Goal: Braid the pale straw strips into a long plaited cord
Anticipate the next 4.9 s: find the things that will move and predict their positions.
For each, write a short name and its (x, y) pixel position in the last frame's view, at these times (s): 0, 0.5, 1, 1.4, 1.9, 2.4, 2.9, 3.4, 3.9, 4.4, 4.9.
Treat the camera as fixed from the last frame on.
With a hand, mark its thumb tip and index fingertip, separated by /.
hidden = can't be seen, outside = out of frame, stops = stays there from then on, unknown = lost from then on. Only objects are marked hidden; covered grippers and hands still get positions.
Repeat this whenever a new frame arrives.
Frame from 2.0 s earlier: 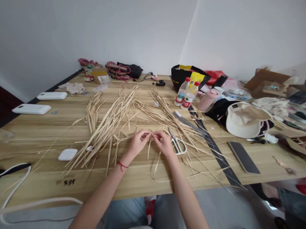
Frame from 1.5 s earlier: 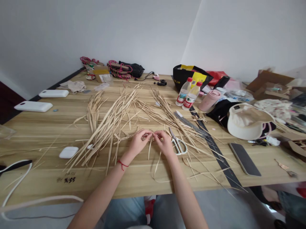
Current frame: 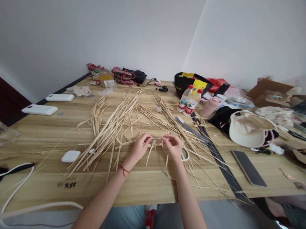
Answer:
right hand: (163, 139)/(165, 137) (171, 137)/(173, 135) (172, 135)/(169, 133) (164, 139)/(160, 137) (161, 141)/(160, 137) (157, 140)/(155, 138) (157, 140)/(156, 139) (157, 140)/(156, 140) stops

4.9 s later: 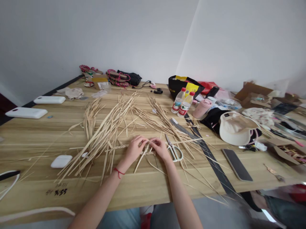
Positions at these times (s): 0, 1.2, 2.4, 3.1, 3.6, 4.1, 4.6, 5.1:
right hand: (150, 143)/(150, 143) (158, 138)/(157, 138) (150, 143)/(149, 144) stops

